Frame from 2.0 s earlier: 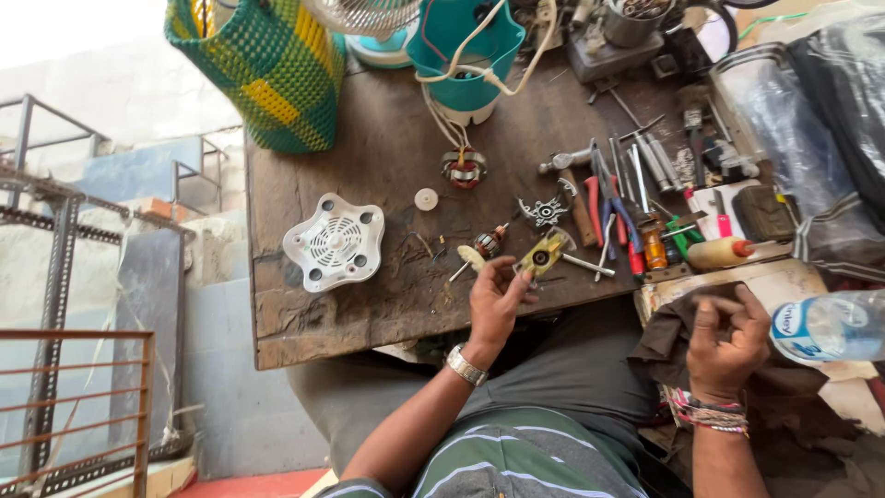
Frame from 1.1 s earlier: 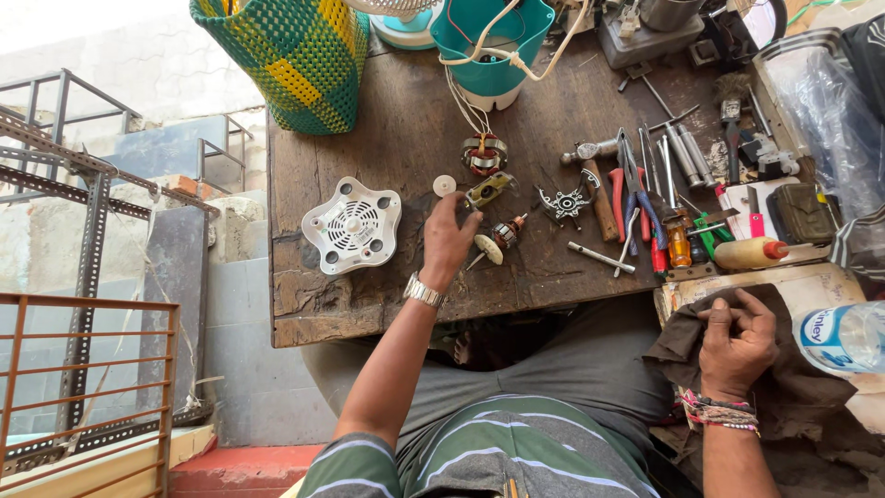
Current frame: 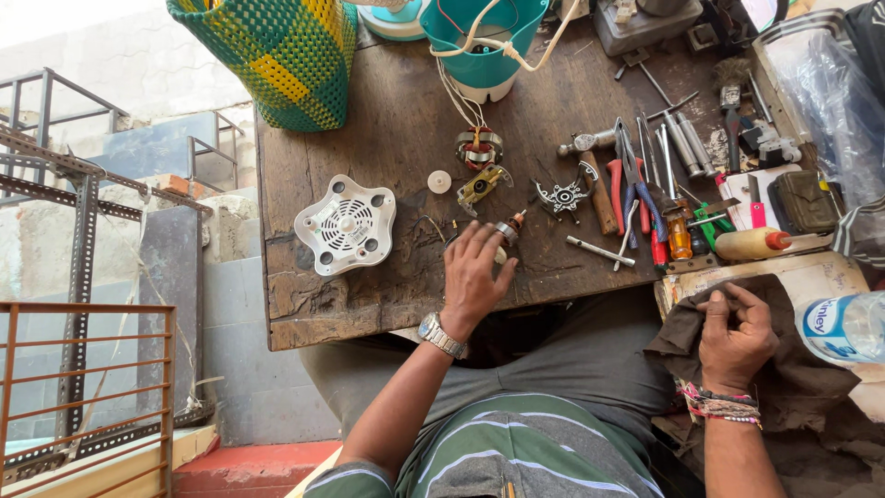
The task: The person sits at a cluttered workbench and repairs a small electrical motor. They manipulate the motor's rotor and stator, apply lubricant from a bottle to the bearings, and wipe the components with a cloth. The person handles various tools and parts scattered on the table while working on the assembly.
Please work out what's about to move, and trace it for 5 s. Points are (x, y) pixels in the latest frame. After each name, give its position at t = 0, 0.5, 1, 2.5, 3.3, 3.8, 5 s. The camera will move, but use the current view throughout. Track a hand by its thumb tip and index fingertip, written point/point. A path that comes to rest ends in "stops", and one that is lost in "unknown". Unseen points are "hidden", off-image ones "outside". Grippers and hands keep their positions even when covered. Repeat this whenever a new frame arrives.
motor rotor with cream fan: (503, 232) (511, 236) (505, 235) (515, 237) (532, 248) (530, 255) (523, 249)
left hand: (513, 262)/(497, 230) (525, 269)/(507, 235) (517, 254)/(492, 221) (499, 220)/(522, 229) (516, 229)/(541, 248) (539, 274)/(530, 243) (523, 256)/(524, 253)
right hand: (715, 292)/(726, 293) (714, 291)/(723, 291) (714, 289)/(722, 290) (713, 293)/(719, 294) (619, 275)/(626, 255) (559, 245)/(556, 242) (622, 208)/(627, 190)

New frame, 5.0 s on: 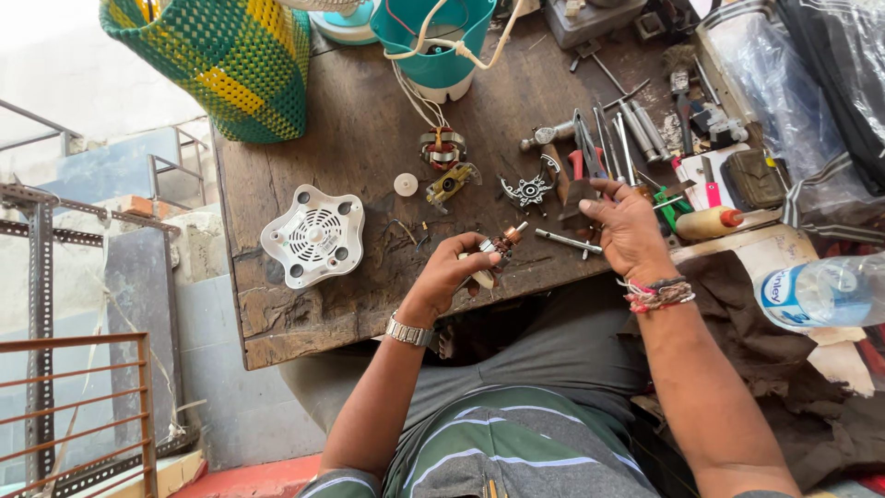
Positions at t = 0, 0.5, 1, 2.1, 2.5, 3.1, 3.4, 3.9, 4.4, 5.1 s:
motor rotor with cream fan: (492, 252) (499, 257) (501, 260) (503, 265) (505, 269) (498, 268) stops
small dark piece of sandpaper: (577, 199) (540, 236) (542, 251) (549, 261) stops
left hand: (494, 258)/(495, 255) (508, 275)/(503, 263) (508, 283)/(499, 259) (507, 282)/(503, 270) (506, 289)/(508, 249) (501, 292)/(501, 254) (495, 289)/(498, 245) (480, 263)/(486, 243) (477, 268)/(483, 239) (476, 255)/(479, 241)
right hand: (587, 204)/(590, 186) (546, 239)/(536, 228) (534, 258)/(532, 249) (535, 277)/(532, 260) (538, 267)/(535, 257) (532, 275)/(529, 259) (532, 278)/(528, 263) (530, 267)/(529, 257) stops

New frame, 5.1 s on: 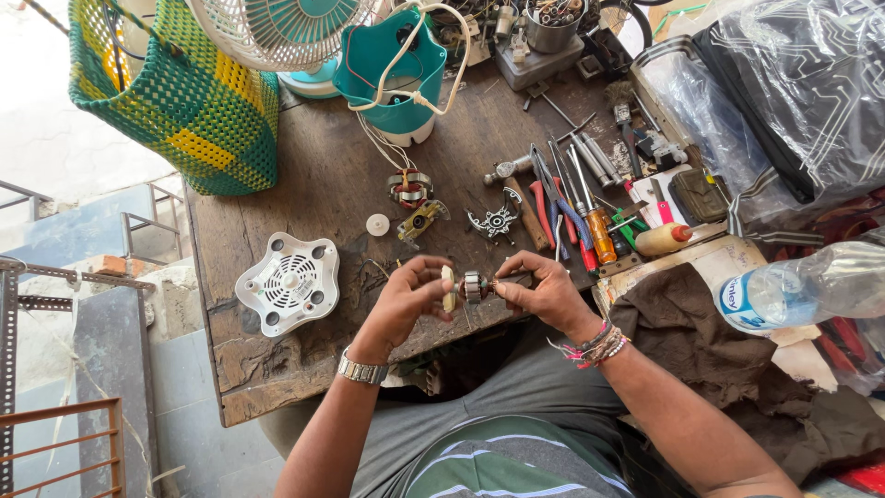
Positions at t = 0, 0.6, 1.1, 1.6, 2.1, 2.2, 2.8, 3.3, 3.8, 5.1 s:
left hand: (449, 281)/(452, 267) (450, 284)/(454, 269) (444, 276)/(453, 273) (443, 280)/(452, 266) (461, 309)/(451, 262) (462, 312)/(451, 263) (441, 282)/(449, 278) (461, 307)/(453, 259) (460, 305)/(449, 259) (437, 280)/(452, 287)
right hand: (500, 289)/(500, 280) (499, 290)/(499, 280) (498, 292)/(498, 279) (502, 288)/(501, 275) (505, 280)/(503, 274) (506, 279)/(504, 273) (500, 302)/(498, 287) (523, 252)/(520, 261) (527, 250)/(516, 257) (500, 305)/(496, 288)

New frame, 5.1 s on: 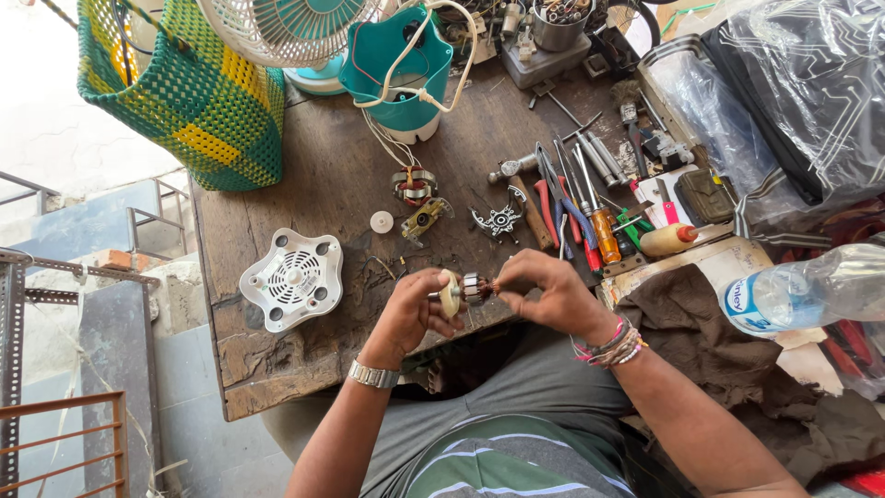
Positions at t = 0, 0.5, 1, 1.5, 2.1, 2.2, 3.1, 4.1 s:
motor rotor with cream fan: (469, 288) (471, 292) (458, 268) (475, 276) (472, 283) (474, 284) (461, 278) (460, 280)
small dark piece of sandpaper: (513, 286) (518, 287) (580, 228) (515, 266) (519, 274) (519, 278) (529, 275) (532, 283)
left hand: (442, 276)/(457, 283) (454, 296)/(460, 276) (440, 280)/(439, 254) (454, 281)/(458, 261) (444, 279)/(459, 279) (454, 293)/(458, 272) (460, 306)/(446, 269) (433, 258)/(414, 241)
right hand: (504, 301)/(501, 284) (506, 302)/(504, 285) (563, 238)/(568, 226) (507, 272)/(499, 256) (505, 289)/(498, 271) (505, 288)/(499, 274) (516, 279)/(519, 268) (518, 278)/(518, 275)

